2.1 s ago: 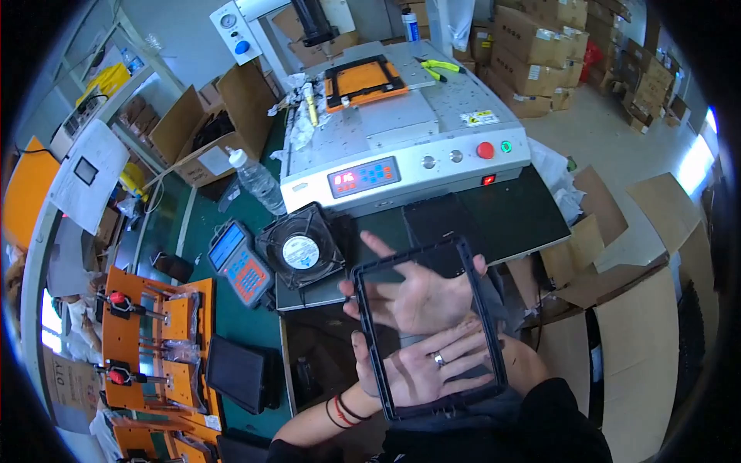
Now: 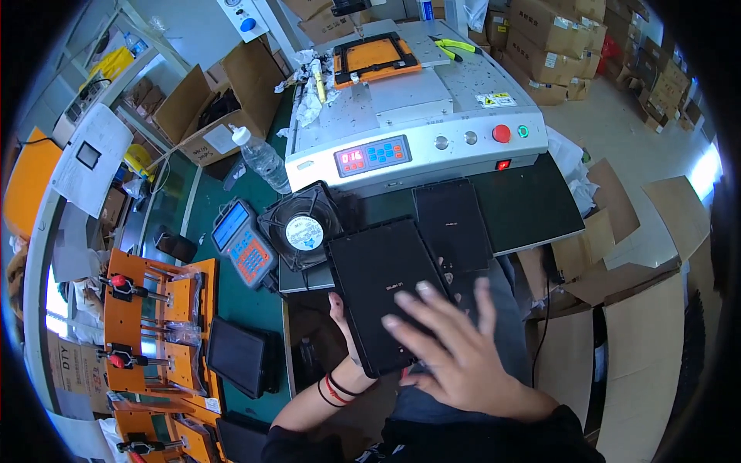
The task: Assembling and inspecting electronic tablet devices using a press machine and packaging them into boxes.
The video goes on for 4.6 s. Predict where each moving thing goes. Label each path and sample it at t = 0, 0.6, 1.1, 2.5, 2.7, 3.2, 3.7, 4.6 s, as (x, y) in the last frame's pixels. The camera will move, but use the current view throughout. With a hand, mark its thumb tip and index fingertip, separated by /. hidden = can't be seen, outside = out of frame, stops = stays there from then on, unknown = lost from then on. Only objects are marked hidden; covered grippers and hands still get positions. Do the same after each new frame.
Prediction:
black plastic tablet frame: (389, 296) (435, 291) (481, 290) (207, 286) (195, 302) (204, 296) (193, 309) (198, 303)
black tablet back panel: (389, 296) (435, 291) (490, 286) (199, 290) (188, 305) (196, 299) (184, 312) (189, 305)
red-handled toggle clamp with orange plate: (130, 288) (130, 288) (130, 288) (122, 266) (114, 281) (117, 271) stops
left hand: (320, 296)/(393, 264) (416, 300)/(405, 262) (419, 326)/(434, 282) (93, 254)/(95, 254) (100, 249)/(103, 246) (94, 254)/(92, 254) (92, 256)/(93, 254) (90, 260)/(92, 258)
right hand: (407, 376)/(396, 322) (463, 305)/(479, 262) (416, 276)/(443, 222) (219, 282)/(231, 294) (208, 279)/(220, 291) (203, 301)/(215, 299) (189, 295)/(193, 300) (211, 299)/(202, 292)

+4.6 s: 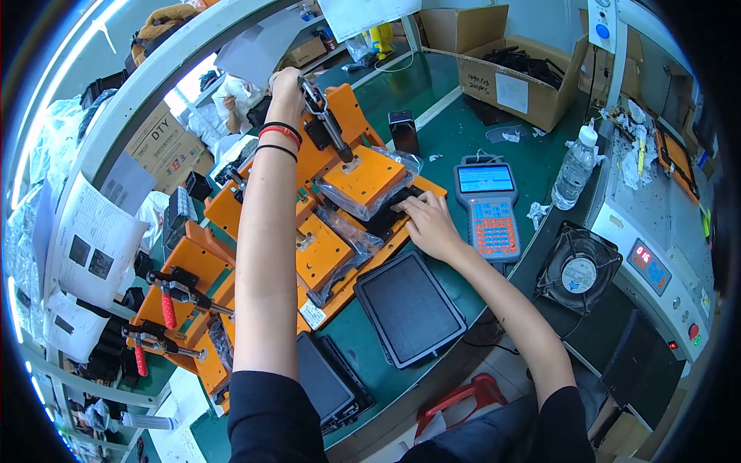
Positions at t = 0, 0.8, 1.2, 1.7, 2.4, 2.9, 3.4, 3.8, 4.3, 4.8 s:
red-handled toggle clamp with orange plate: (317, 106) (314, 110) (308, 109) (326, 113) (333, 118) (325, 129) (330, 132) (325, 129) (328, 142) (330, 124)
black tablet case: (410, 308) (410, 308) (410, 308) (410, 308) (410, 308) (410, 308) (410, 308) (410, 308) (410, 308) (423, 293)
left hand: (291, 71)/(296, 72) (287, 70)/(293, 71) (289, 71)/(293, 69) (272, 70)/(254, 80) (344, 168)/(302, 148) (312, 50)/(304, 60) (312, 46)/(315, 74) (309, 49)/(312, 68) (323, 54)/(323, 79) (390, 218)/(350, 199)
right hand: (408, 221)/(403, 207) (390, 196)/(386, 193) (392, 199)/(392, 193) (383, 201)/(380, 198) (392, 203)/(396, 201) (388, 196)/(391, 196) (389, 199)/(391, 199) (403, 200)/(404, 198) (426, 239)/(442, 222) (437, 265)/(449, 251)

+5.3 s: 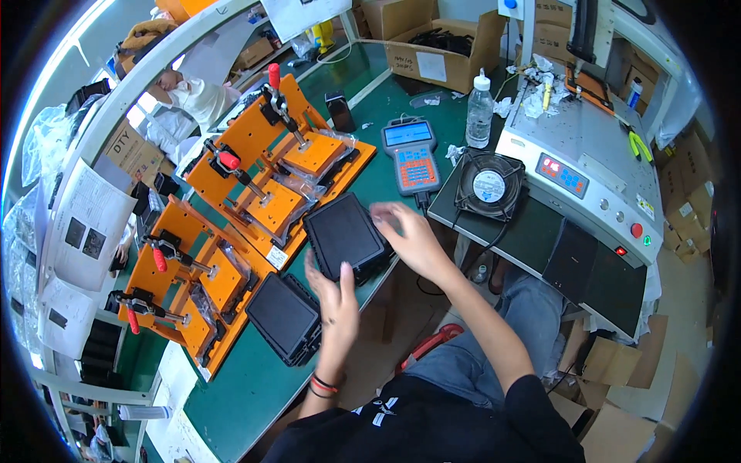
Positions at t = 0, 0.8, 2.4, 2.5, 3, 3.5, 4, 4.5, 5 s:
red-handled toggle clamp with orange plate: (279, 104) (279, 104) (279, 104) (279, 104) (279, 107) (282, 101) (267, 94) stops
clear plastic sheet: (331, 164) (331, 164) (331, 164) (331, 164) (331, 164) (331, 164) (331, 164) (321, 161) (317, 168)
left hand: (346, 267)/(315, 250) (498, 456)/(525, 440) (223, 117)/(217, 119) (241, 130)/(228, 135) (270, 133)/(241, 122) (268, 117)/(228, 104) (266, 108)/(241, 74) (311, 184)/(301, 179) (292, 169)/(291, 177)
right hand: (377, 226)/(372, 217) (539, 440)/(506, 459) (411, 321)/(423, 323) (372, 246)/(373, 258) (256, 67)/(266, 81) (226, 81)/(233, 53) (300, 70)/(299, 73) (362, 143)/(372, 140) (343, 136)/(346, 140)

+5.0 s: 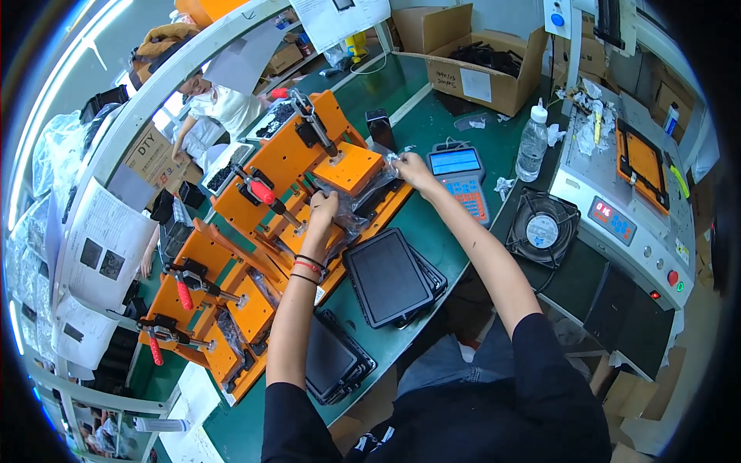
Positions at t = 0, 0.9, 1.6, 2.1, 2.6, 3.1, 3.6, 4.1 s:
black plastic tablet frame: (375, 199) (375, 199) (375, 202) (374, 203) (379, 198) (380, 198) (373, 200) (398, 198)
black tablet back panel: (375, 199) (375, 199) (373, 203) (374, 204) (378, 198) (379, 199) (372, 200) (398, 199)
clear plastic sheet: (361, 194) (369, 188) (361, 194) (364, 194) (370, 193) (369, 192) (364, 193) (377, 191)
left hand: (334, 193)/(332, 201) (328, 190)/(336, 191) (323, 185)/(329, 186) (321, 183)/(325, 184) (322, 179)/(326, 180) (323, 180)/(323, 184) (317, 178)/(318, 182) (324, 178)/(322, 181)
right hand: (390, 160)/(392, 164) (406, 178)/(411, 178) (380, 192)/(387, 202) (383, 190)/(387, 200) (389, 193)/(390, 197) (388, 191)/(388, 198) (387, 193)/(387, 199) (415, 203)/(418, 211)

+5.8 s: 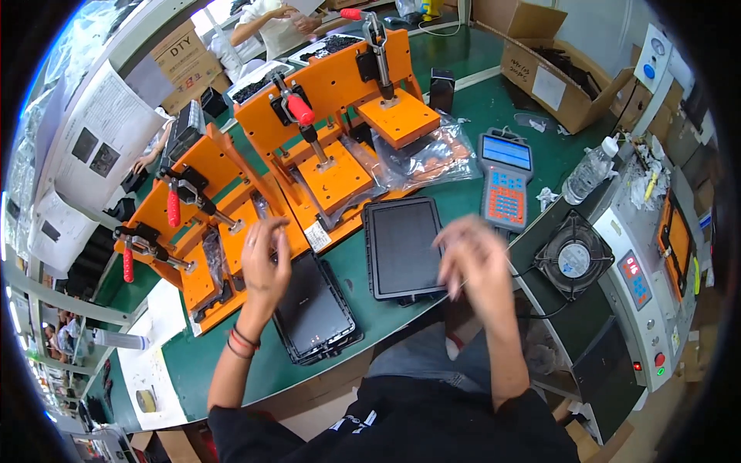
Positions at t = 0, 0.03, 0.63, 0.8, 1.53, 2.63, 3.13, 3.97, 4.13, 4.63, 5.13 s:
black plastic tablet frame: (675, 244) (675, 244) (675, 244) (675, 244) (675, 244) (675, 244) (675, 244) (675, 244) (675, 244) (675, 244) (671, 220)
red-handled toggle clamp with orange plate: (376, 42) (376, 42) (376, 42) (376, 42) (376, 42) (396, 50) (397, 63) stops
clear plastic sheet: (426, 156) (426, 156) (442, 157) (443, 152) (430, 153) (410, 143) (410, 143) hidden hidden hidden hidden
left hand: (285, 234)/(285, 223) (298, 219)/(297, 208) (387, 124)/(375, 132) (389, 124)/(377, 128) (380, 125)/(371, 125) (267, 334)/(269, 323) (270, 331)/(268, 308) (291, 288)/(267, 256) (368, 316)/(350, 251) (660, 273)/(663, 251) (657, 174)/(641, 171)
right hand: (441, 261)/(433, 270) (472, 221)/(465, 224) (451, 115)/(456, 120) (445, 102)/(445, 107) (470, 74)/(469, 69) (399, 34)/(398, 6) (334, 189)/(343, 155) (326, 305)/(349, 267) (406, 339)/(415, 297) unknown

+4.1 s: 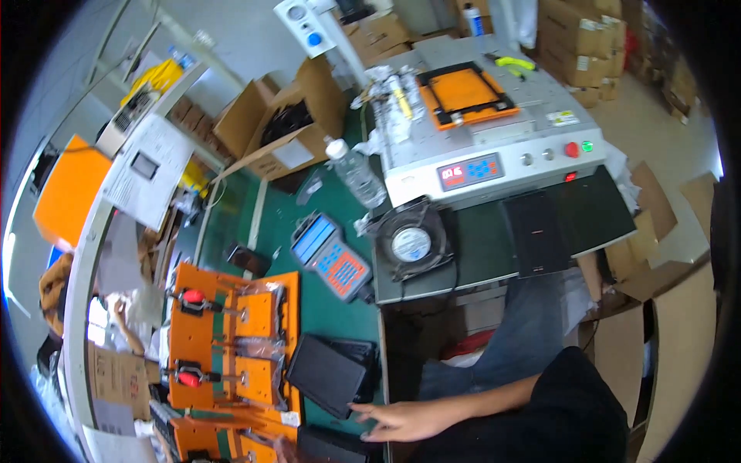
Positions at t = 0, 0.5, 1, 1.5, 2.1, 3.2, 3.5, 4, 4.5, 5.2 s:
black plastic tablet frame: (464, 91) (464, 91) (417, 97) (413, 87) (404, 77) (315, 361) (325, 355) (309, 371) (340, 356) (418, 298)
black plastic tablet frame: hidden hidden hidden (696, 270) hidden (464, 79) (457, 95) (453, 95) (455, 92) (449, 93)
left hand: (322, 457)/(281, 437) (429, 180)/(417, 158) (377, 99)/(374, 111) (369, 75)/(370, 81) (369, 71)/(382, 68) (325, 414)/(328, 379) (328, 400)/(337, 369) (311, 406)/(309, 379) (313, 389)/(325, 362) (370, 338)/(392, 317)
right hand: (370, 436)/(352, 407) (713, 232)/(711, 215) (700, 262)/(698, 266) (699, 263)/(701, 262) unknown

